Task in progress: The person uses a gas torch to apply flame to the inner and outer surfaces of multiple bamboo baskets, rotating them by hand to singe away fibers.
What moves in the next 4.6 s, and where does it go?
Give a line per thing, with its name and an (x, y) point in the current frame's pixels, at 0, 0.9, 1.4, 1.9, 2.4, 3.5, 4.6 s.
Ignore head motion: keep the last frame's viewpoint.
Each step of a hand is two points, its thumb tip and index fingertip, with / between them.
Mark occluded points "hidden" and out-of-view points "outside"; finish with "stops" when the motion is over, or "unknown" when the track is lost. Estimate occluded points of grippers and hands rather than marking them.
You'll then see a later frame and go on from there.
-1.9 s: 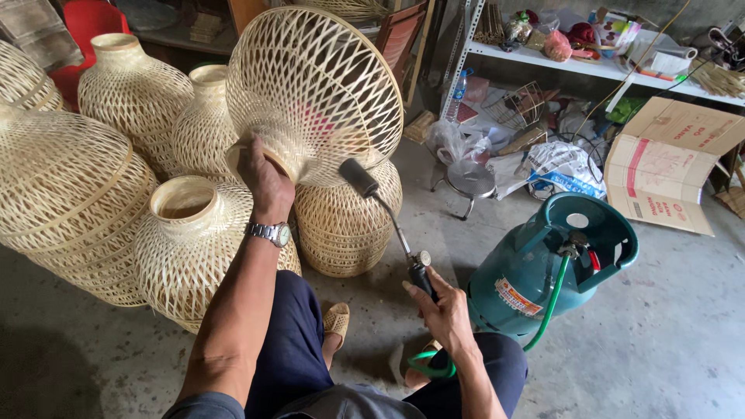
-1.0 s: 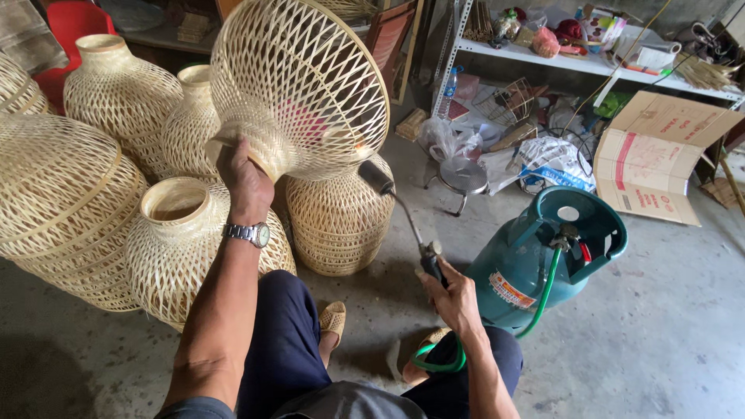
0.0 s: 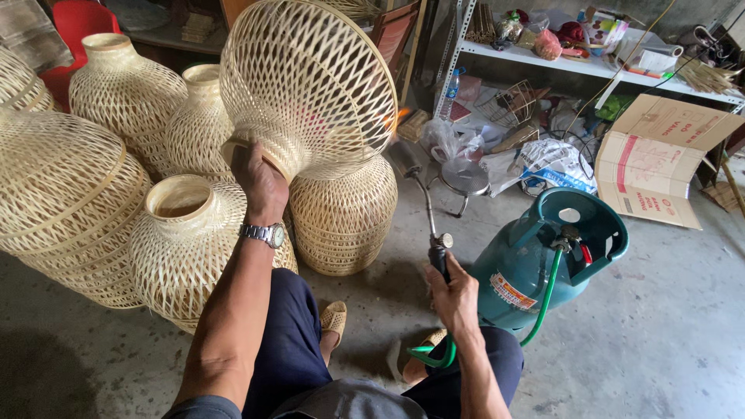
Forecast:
woven bamboo basket: (306, 91) (302, 88) (309, 90) (303, 92) (295, 95) (294, 91) (292, 97)
gas torch with green hose: (432, 226) (433, 227) (410, 228) (441, 227) (403, 237) (437, 220) (413, 229)
right hand: (429, 268)/(435, 248) (433, 272)/(438, 251) (412, 275)/(418, 255) (442, 269)/(447, 248) (412, 281)/(420, 252) (438, 263)/(440, 255) (424, 276)/(430, 252)

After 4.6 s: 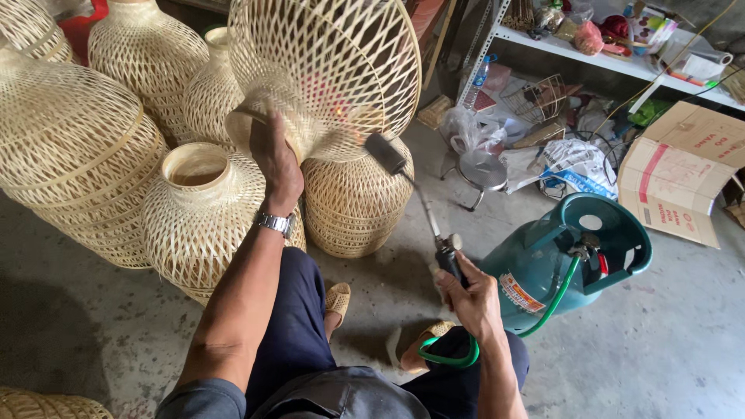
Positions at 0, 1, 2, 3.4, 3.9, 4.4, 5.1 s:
woven bamboo basket: (320, 74) (325, 70) (331, 59) (328, 188) (291, 118) (309, 70) (331, 80)
gas torch with green hose: (432, 223) (447, 210) (472, 192) (569, 165) (554, 186) (527, 212) (496, 207)
left hand: (276, 121)/(266, 95) (295, 125)/(293, 114) (307, 138)/(314, 133) (239, 140)/(248, 133) (258, 134)/(266, 127) (253, 134)/(252, 126) (256, 111)/(255, 108)
right hand: (438, 273)/(447, 248) (449, 259)/(464, 235) (478, 245)/(485, 220) (608, 227)/(600, 229) (588, 239)/(580, 235) (557, 261)/(548, 250) (532, 261)/(524, 243)

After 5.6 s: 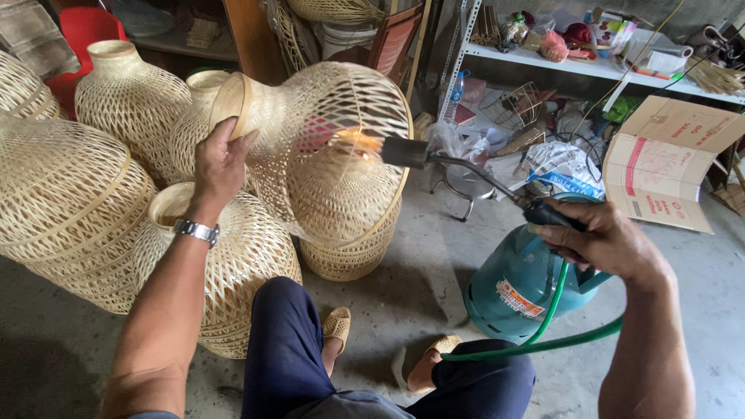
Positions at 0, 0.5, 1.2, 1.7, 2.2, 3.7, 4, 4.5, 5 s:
woven bamboo basket: (324, 149) (311, 208) (316, 202) (338, 186) (387, 237) (382, 173) (361, 156) (356, 135) (381, 139)
gas torch with green hose: (495, 184) (531, 175) (546, 188) (530, 181) (532, 192) (430, 197) (486, 215) (469, 226) (409, 168)
left hand: (252, 135)/(251, 128) (236, 146)/(241, 139) (268, 178)/(273, 170) (311, 214)/(325, 208) (308, 236)/(333, 231) (293, 174)/(282, 143) (283, 173)/(269, 141) (271, 158)/(256, 126) (288, 169)/(274, 136)
right hand: (540, 232)/(534, 221) (584, 224)/(582, 230) (591, 235)/(577, 226) (516, 230)/(513, 241) (498, 243)/(504, 243) (434, 241)/(445, 232) (480, 261)/(489, 258) (462, 275)/(472, 270) (426, 217)/(433, 205)

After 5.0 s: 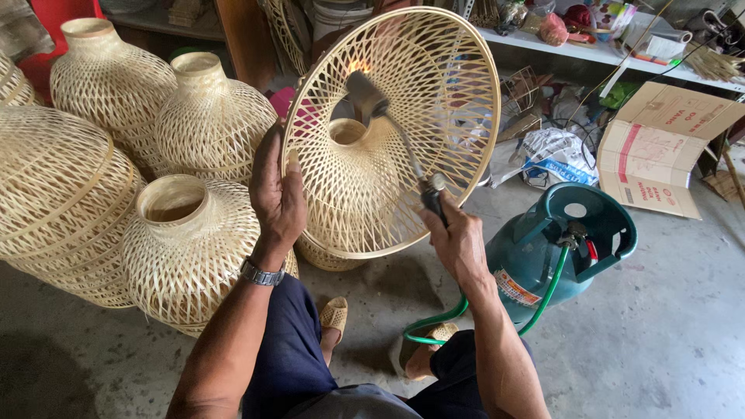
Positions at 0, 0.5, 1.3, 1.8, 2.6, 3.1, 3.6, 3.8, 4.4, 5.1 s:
woven bamboo basket: (390, 133) (380, 111) (407, 117) (406, 119) (405, 119) (407, 118) (405, 119) (403, 111) (396, 94) (374, 97)
gas torch with green hose: (414, 163) (460, 237) (416, 169) (433, 175) (428, 183) (424, 155) (455, 163) (449, 174) (406, 203) (472, 217)
left hand: (294, 162)/(280, 127) (275, 134)/(265, 103) (287, 136)/(278, 110) (287, 138)/(280, 113) (288, 140)/(279, 116) (290, 142)/(280, 117) (287, 142)/(278, 117) (287, 141)/(274, 115) (277, 127)/(265, 100) (257, 125)/(243, 96)
right hand: (431, 213)/(437, 201) (476, 272)/(490, 257) (437, 217)/(453, 193) (451, 220)/(459, 205) (440, 224)/(452, 201) (438, 208)/(453, 182) (453, 207)/(465, 193) (449, 218)/(466, 205) (422, 253)/(429, 226) (477, 265)/(491, 243)

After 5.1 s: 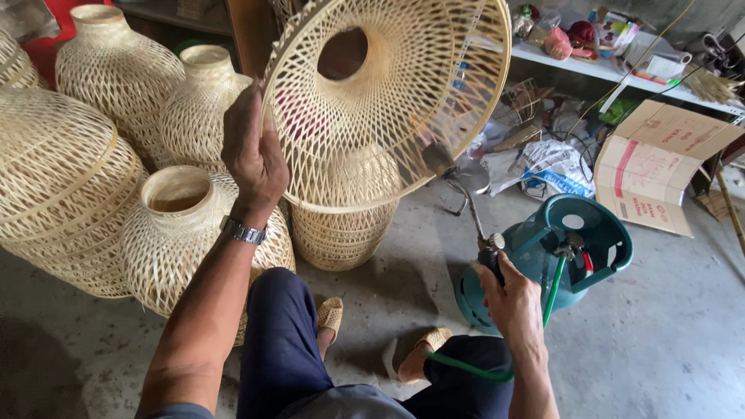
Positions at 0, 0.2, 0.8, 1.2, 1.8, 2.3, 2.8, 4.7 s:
woven bamboo basket: (384, 95) (384, 102) (415, 119) (414, 114) (416, 132) (403, 143) (445, 223) hidden
gas torch with green hose: (476, 219) (497, 198) (467, 144) (437, 205) (421, 193) (457, 198) (433, 158) hidden
left hand: (267, 118)/(255, 89) (271, 122)/(259, 94) (296, 131)/(286, 101) (295, 130)/(287, 98) (304, 143)/(297, 116) (305, 159)/(296, 134) (396, 233)/(394, 211) unknown
right hand: (479, 267)/(494, 245) (492, 248)/(499, 238) (469, 205)/(471, 199) (445, 259)/(452, 239) (437, 229)/(450, 218) (457, 259)/(462, 247) (436, 218)/(427, 207) unknown

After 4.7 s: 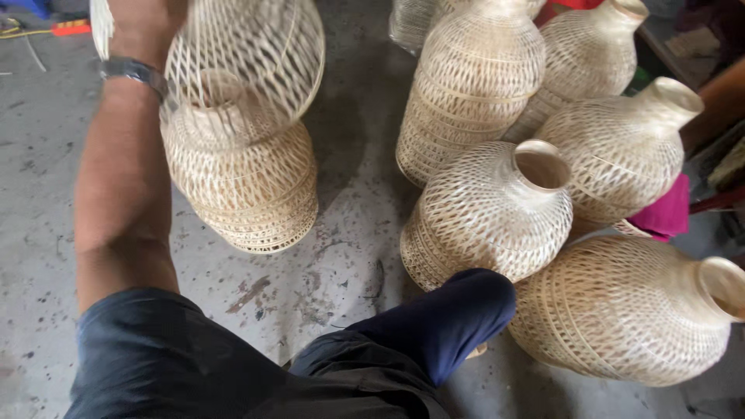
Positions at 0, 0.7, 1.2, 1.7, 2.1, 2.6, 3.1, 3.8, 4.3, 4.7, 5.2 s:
woven bamboo basket: hidden (226, 136) (219, 136) (294, 176) hidden hidden hidden hidden hidden hidden hidden
gas torch with green hose: hidden hidden hidden outside (715, 382) outside (744, 329) outside outside (739, 255) (695, 368)

